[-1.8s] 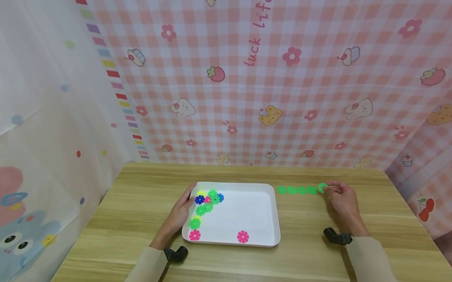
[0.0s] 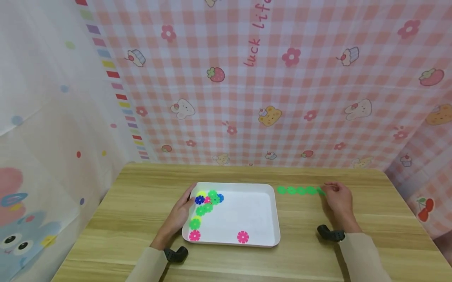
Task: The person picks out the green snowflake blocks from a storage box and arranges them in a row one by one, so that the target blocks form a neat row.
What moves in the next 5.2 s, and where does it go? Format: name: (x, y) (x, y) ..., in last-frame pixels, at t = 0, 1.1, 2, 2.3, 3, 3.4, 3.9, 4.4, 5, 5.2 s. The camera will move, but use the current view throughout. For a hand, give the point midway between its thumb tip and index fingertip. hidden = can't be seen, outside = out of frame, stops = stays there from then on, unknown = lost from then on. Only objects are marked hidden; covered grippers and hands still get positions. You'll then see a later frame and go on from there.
green snowflake block: (215, 200) (215, 200) (215, 200) (215, 199) (216, 199) (217, 203) (227, 195) (270, 179) (325, 181) (332, 185)
right hand: (317, 183) (230, 189) (215, 196) (215, 196) (215, 196) (217, 199) (226, 191) (268, 173) (321, 176) (329, 180)

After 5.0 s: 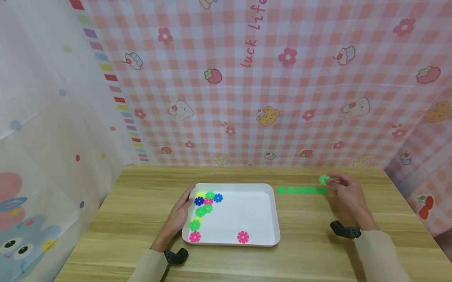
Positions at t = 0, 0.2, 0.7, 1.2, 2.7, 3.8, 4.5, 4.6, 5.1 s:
green snowflake block: (324, 180) (332, 184) (333, 189) (331, 189) hidden (332, 192) stops
right hand: (321, 175) (328, 179) (329, 184) (329, 186) (307, 173) (227, 191) (207, 204) stops

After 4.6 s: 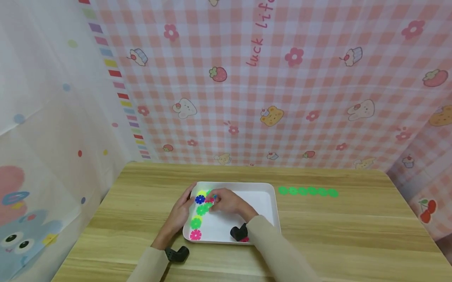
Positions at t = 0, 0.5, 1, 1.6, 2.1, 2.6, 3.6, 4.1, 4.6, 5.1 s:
green snowflake block: (209, 206) (209, 206) (211, 208) (221, 203) (240, 188) (270, 177) (340, 188) (344, 191) stops
right hand: (208, 203) (209, 204) (211, 204) (220, 197) (239, 185) (269, 174) (335, 182) (339, 188) stops

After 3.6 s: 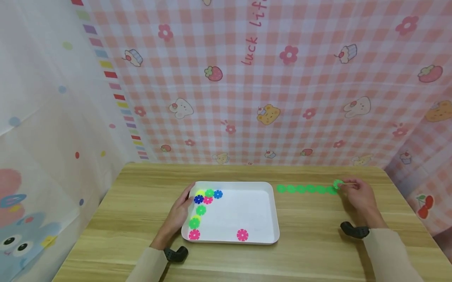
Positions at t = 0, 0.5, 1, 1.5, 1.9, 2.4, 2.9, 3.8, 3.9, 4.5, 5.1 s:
right hand: (333, 180) (337, 185) (338, 186) (338, 186) (338, 185) (306, 168) (263, 167) (213, 190) (212, 191) (208, 194) (208, 193)

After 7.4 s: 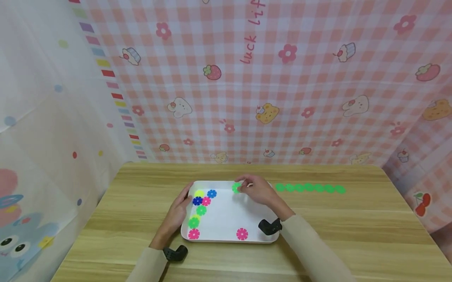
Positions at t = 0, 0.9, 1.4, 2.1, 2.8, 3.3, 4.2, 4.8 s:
green snowflake block: (237, 187) (290, 176) (328, 175) (353, 186) (351, 188) stops
right hand: (235, 184) (288, 172) (325, 171) (349, 183) (348, 186) (348, 184) (282, 176) (220, 197)

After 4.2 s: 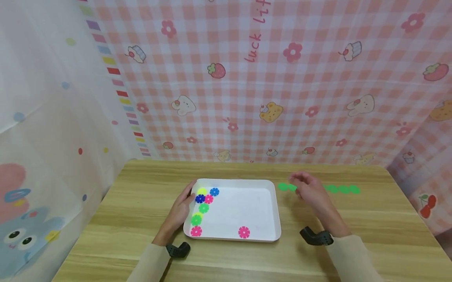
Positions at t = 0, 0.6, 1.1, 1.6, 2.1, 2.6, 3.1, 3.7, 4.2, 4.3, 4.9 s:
green snowflake block: (196, 220) (196, 220) (196, 220) (197, 220) (197, 220) (196, 220) (208, 216) (241, 201) (290, 191) (301, 190) (344, 188)
right hand: (285, 175) (222, 195) (198, 215) (197, 216) (198, 216) (200, 216) (208, 210) (240, 197) (288, 187) (298, 186) (339, 184)

